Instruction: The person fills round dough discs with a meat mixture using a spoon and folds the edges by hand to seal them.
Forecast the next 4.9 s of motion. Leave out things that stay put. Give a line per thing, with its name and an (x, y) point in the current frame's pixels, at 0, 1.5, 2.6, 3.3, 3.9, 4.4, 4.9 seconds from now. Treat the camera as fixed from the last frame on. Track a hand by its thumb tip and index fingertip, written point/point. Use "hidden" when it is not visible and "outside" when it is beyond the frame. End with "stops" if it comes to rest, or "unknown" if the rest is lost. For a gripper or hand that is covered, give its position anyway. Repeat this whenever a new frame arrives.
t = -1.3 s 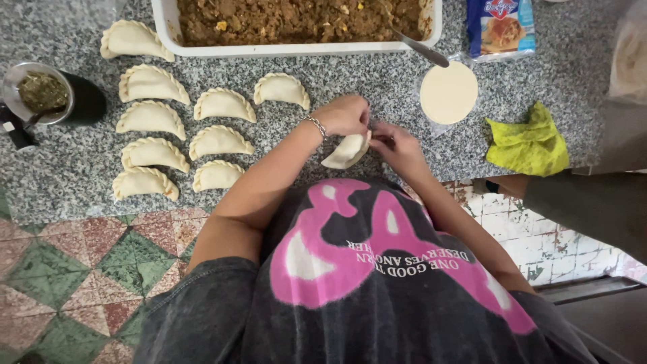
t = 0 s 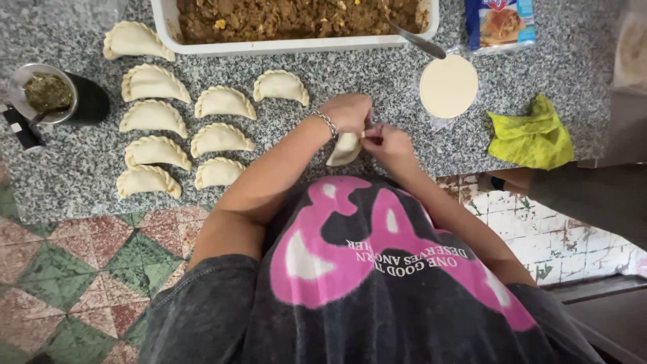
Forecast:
folded empanada: (346, 148) (332, 145) (323, 155) (326, 150) (328, 148) (336, 146) (324, 141)
left hand: (359, 132)/(359, 129) (340, 136)/(339, 133) (339, 151)/(337, 150) (342, 139)/(338, 137) (345, 137)/(343, 138) (351, 138)/(348, 135) (332, 153)/(314, 144)
right hand: (358, 142)/(366, 136) (346, 142)/(348, 136) (340, 152)/(343, 146) (344, 147)/(348, 148) (349, 163)/(342, 155) (344, 174)/(351, 168) (347, 165)/(350, 157)

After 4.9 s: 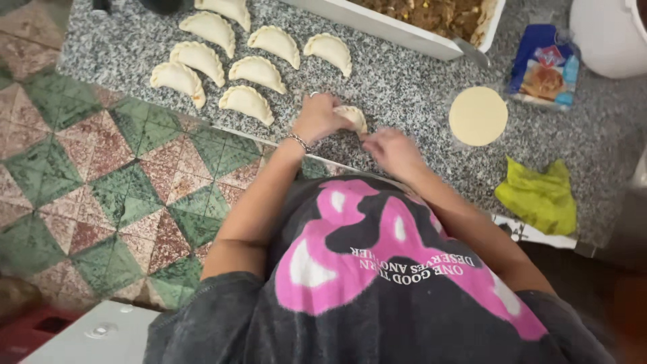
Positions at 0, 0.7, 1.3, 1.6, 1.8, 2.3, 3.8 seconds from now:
folded empanada: (350, 117) (335, 99) (334, 89) (321, 76) (327, 80) stops
stack of round dough discs: (478, 115) (478, 115) (478, 115) (473, 118) (470, 113) (501, 118) (483, 108)
left hand: (353, 124)/(340, 113) (336, 109)/(331, 92) (327, 83)/(323, 70) (362, 102)/(352, 91) (396, 131)/(390, 121) (510, 144)/(506, 129) (478, 92)/(471, 96)
right hand: (362, 143)/(367, 139) (338, 112)/(337, 92) (453, 117)/(463, 112) (487, 129)/(501, 133) (495, 124)/(496, 128) (504, 141)/(502, 138) (523, 112)/(521, 115)

